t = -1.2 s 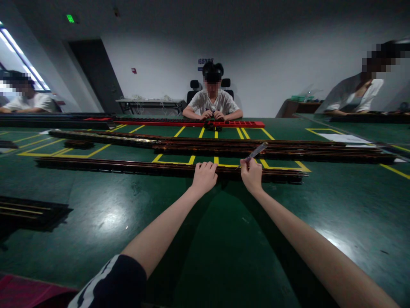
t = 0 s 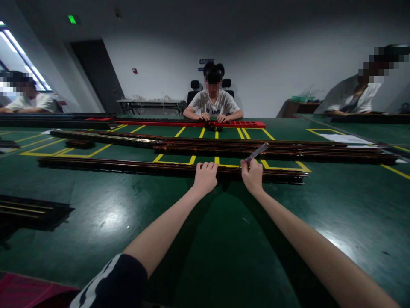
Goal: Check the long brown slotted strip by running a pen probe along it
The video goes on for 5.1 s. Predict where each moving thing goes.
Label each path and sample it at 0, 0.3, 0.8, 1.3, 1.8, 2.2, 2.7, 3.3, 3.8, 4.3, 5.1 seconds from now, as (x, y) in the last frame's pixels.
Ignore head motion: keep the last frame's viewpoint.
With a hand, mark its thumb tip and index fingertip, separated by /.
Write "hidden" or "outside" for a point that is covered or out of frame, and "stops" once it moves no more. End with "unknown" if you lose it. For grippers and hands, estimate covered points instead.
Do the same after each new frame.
long brown slotted strip: (172, 169) (172, 170) (169, 170) (168, 169) (168, 169) (168, 169) (166, 169) (163, 169) stops
left hand: (213, 172)/(218, 166) (212, 172)/(217, 166) (210, 172)/(215, 167) (220, 173)/(220, 165) (225, 174)/(219, 166) (226, 174)/(218, 166) (223, 173)/(217, 167) (219, 172)/(220, 166) stops

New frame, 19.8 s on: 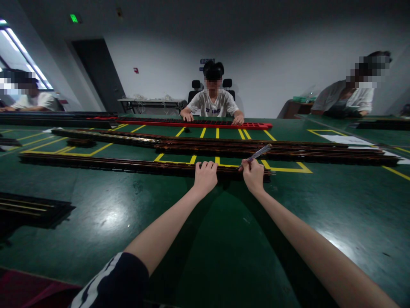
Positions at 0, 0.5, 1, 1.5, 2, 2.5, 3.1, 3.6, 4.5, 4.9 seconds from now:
left hand: (214, 171)/(218, 166) (213, 170)/(217, 166) (213, 170)/(218, 166) (213, 170)/(219, 165) (223, 173)/(220, 165) (226, 174)/(217, 167) (224, 173)/(218, 166) (220, 171)/(220, 165) (217, 170)/(219, 166) (217, 171)/(219, 167)

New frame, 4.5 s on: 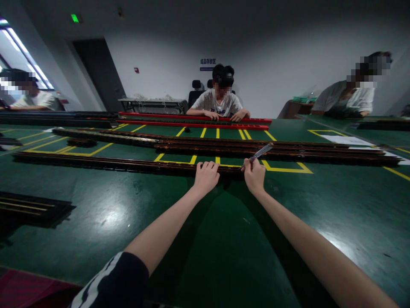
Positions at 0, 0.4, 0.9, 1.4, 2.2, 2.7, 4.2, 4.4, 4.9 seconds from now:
long brown slotted strip: (139, 166) (139, 166) (138, 166) (138, 166) (137, 165) (135, 165) (133, 165) stops

